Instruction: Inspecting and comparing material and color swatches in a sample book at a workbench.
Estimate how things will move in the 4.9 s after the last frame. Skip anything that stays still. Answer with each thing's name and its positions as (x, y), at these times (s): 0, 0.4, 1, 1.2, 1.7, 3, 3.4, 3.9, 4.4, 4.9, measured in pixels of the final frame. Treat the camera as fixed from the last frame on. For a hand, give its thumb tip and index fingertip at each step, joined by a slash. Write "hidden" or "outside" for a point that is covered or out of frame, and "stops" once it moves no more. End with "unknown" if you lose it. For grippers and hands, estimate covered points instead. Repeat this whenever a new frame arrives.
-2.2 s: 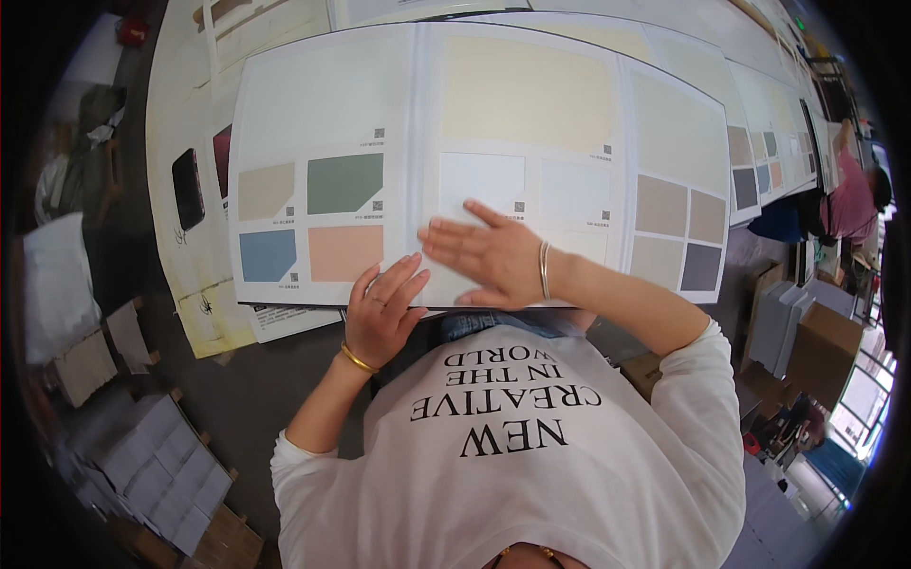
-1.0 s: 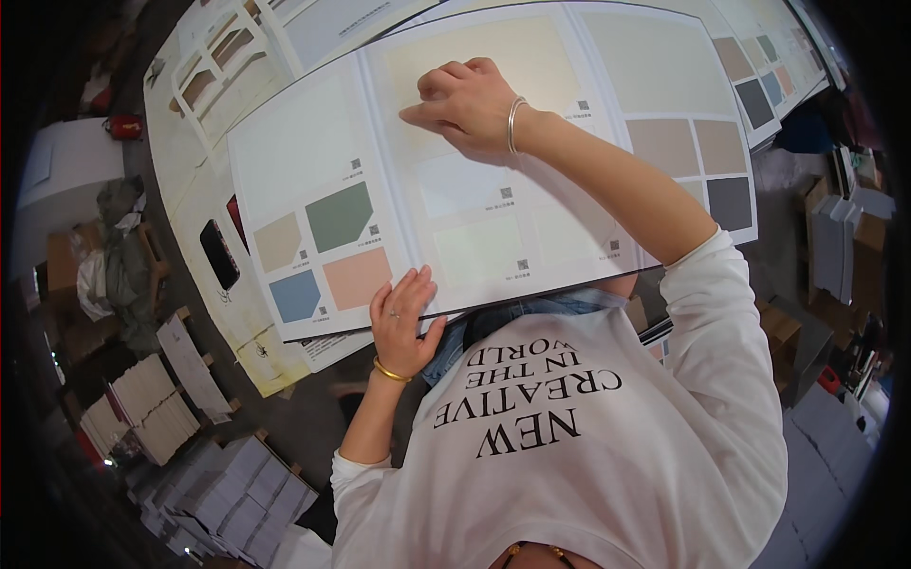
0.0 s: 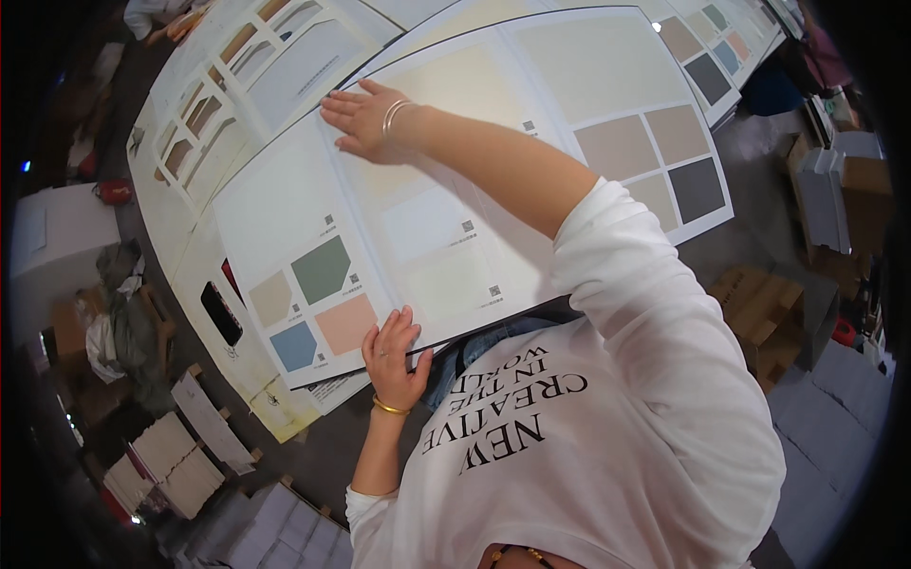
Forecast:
left hand: (426, 347)/(414, 327) (432, 349)/(420, 327) (445, 363)/(437, 351) (447, 364)/(440, 354) (445, 364)/(441, 354) (439, 350)/(431, 333) (442, 347)/(430, 328) (441, 343)/(406, 314) (434, 345)/(411, 312) (432, 344)/(422, 320)
right hand: (342, 141)/(327, 111) (410, 216)/(372, 192) (434, 274)/(404, 246) (431, 272)/(403, 247) (435, 266)/(400, 245) (427, 238)/(399, 216) (363, 121)/(341, 99) (459, 300)/(408, 278) (475, 368)/(425, 342) (453, 241)/(455, 165)

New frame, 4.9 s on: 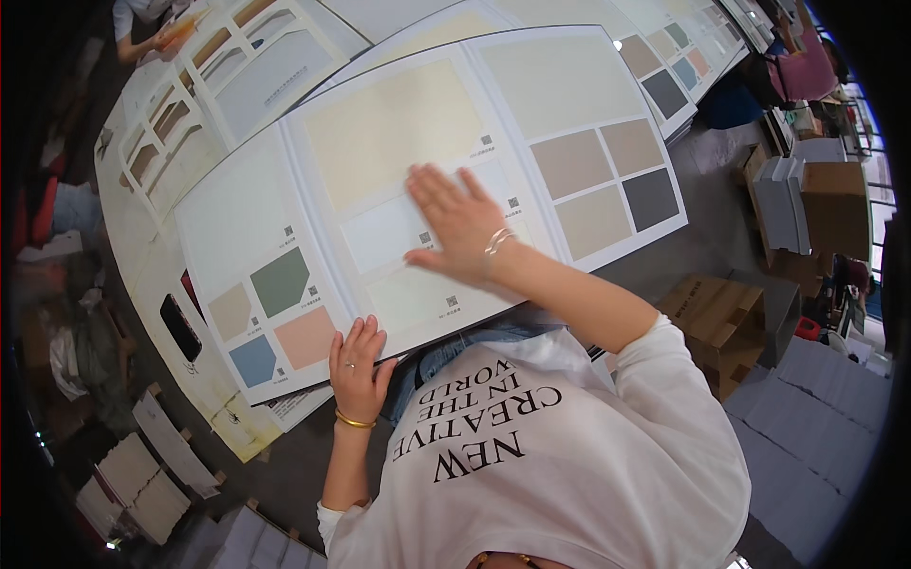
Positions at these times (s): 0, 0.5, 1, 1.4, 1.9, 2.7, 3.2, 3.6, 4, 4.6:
tri-fold swatch sample board: (427, 196) (427, 196) (427, 196) (427, 196) (427, 196) (427, 196) (411, 191) (417, 189) (458, 154) (677, 12)
left hand: (391, 357)/(380, 333) (390, 357)/(381, 335) (392, 355)/(380, 335) (393, 355)/(381, 335) (391, 355)/(380, 335) (380, 365)/(378, 353) (225, 341)/(210, 340) (215, 351)/(227, 331) (236, 312)/(238, 275) (608, 82)/(589, 60)
right hand: (411, 253)/(414, 179) (494, 167)/(480, 114) (544, 344)/(536, 283) (475, 328)/(442, 280) (442, 316)/(423, 244) (516, 342)/(504, 327) (592, 237)/(580, 230) (581, 237)/(588, 221) (628, 198)/(632, 181) (695, 66)/(717, 60)

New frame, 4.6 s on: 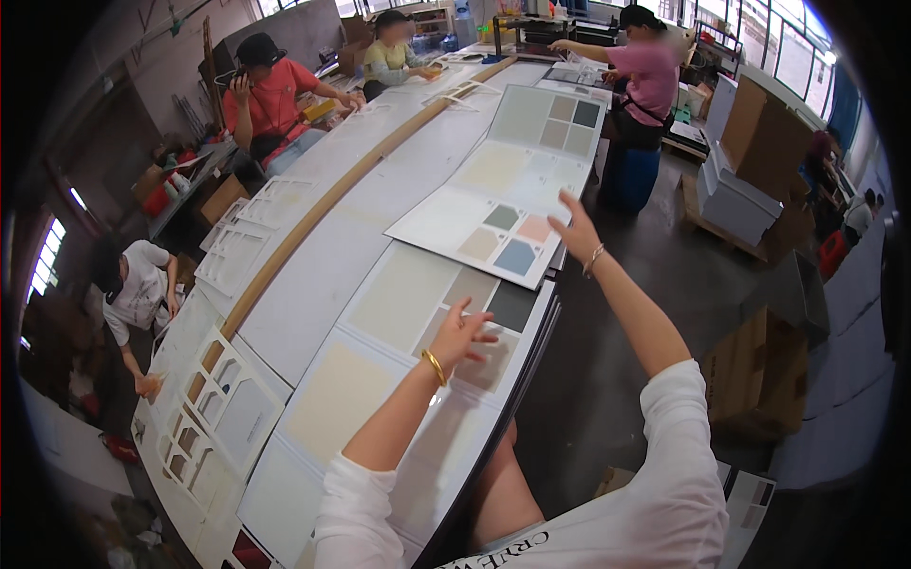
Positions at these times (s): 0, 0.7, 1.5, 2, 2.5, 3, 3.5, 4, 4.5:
white five-window paper overlay: (194, 458) (194, 458) (194, 458) (197, 463) (198, 469) (170, 440) (134, 454) (161, 451) (190, 473)
left hand: (482, 312)/(467, 298) (355, 532)/(355, 518) (246, 518)/(232, 513) (250, 513)/(235, 501) (245, 516)/(234, 509) (160, 486)/(155, 481) (64, 436)/(75, 444) unknown
right hand: (546, 220)/(559, 191) (477, 368)/(461, 346) (476, 473)/(453, 445) (486, 480)/(461, 449) (482, 481)/(457, 451) (470, 482)/(446, 449) (226, 490)/(207, 490) (178, 439)/(152, 442) (191, 485)/(173, 489)

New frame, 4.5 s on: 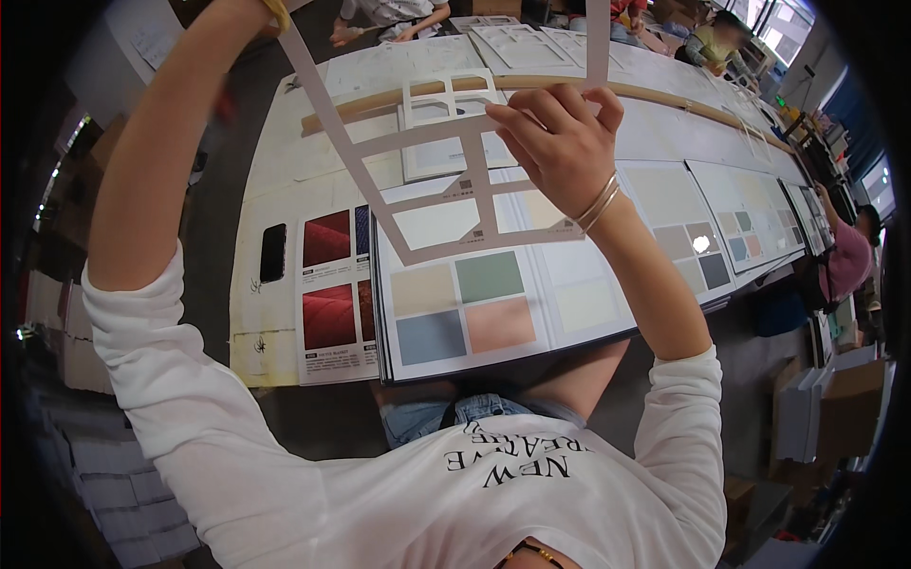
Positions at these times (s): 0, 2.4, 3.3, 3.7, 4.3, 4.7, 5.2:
white five-window paper overlay: (458, 121) (453, 155) (468, 244) (466, 246) (467, 248) (469, 247) (458, 250)
right hand: (507, 127)/(495, 113) (496, 305)/(491, 283) (505, 370)/(495, 357) stops

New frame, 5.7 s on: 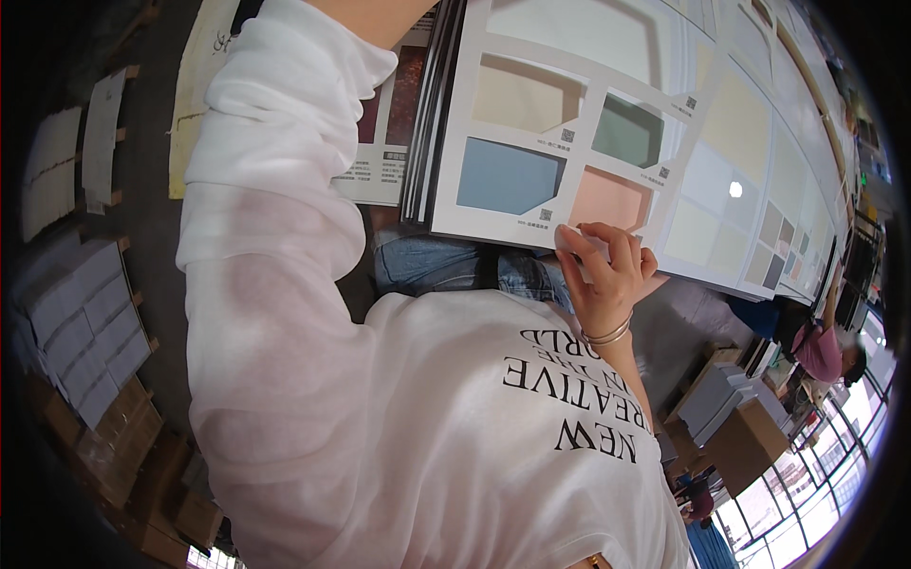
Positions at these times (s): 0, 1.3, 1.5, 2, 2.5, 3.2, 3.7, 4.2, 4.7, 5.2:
white five-window paper overlay: (598, 75) (591, 72) (591, 71) (591, 73) (588, 72) (589, 72) (574, 79) (583, 75) stops
right hand: (566, 252)/(567, 233) (565, 252)/(561, 231) (566, 252)/(562, 231) (464, 271)/(450, 220) (460, 266)/(443, 218) (461, 263)/(444, 218) unknown

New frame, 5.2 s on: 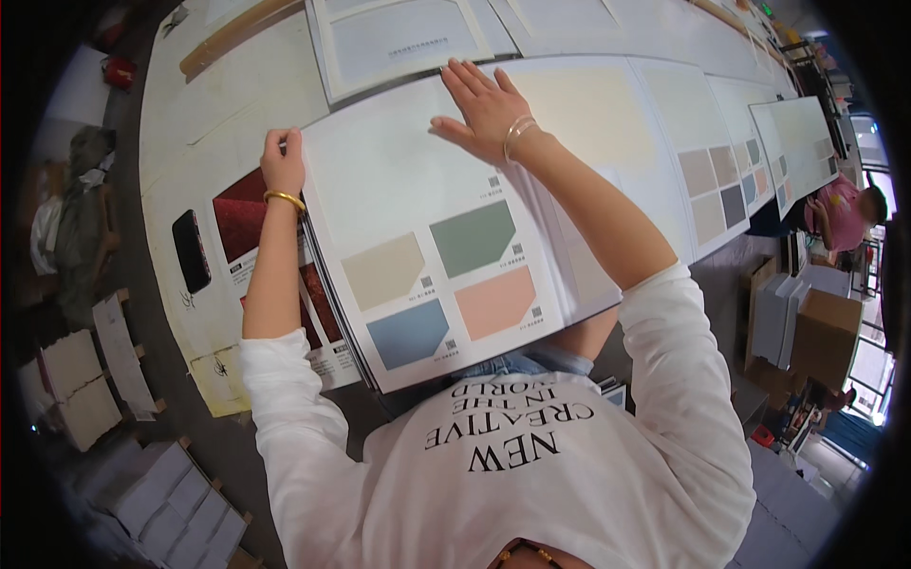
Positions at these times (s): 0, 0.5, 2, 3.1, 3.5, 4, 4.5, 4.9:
left hand: (294, 129)/(292, 137) (292, 123)/(289, 129) (287, 120)/(284, 122) (356, 353)/(336, 323) (359, 356)/(339, 325) (362, 355)/(342, 325) (344, 339)/(333, 314) (351, 337)/(334, 310)
right hand: (435, 123)/(449, 69) (435, 205)/(441, 135) (508, 296)/(503, 233) (464, 383)/(453, 323) (503, 283)/(508, 218) (459, 141)/(471, 86) (529, 377)/(515, 329) (544, 310)/(570, 247)

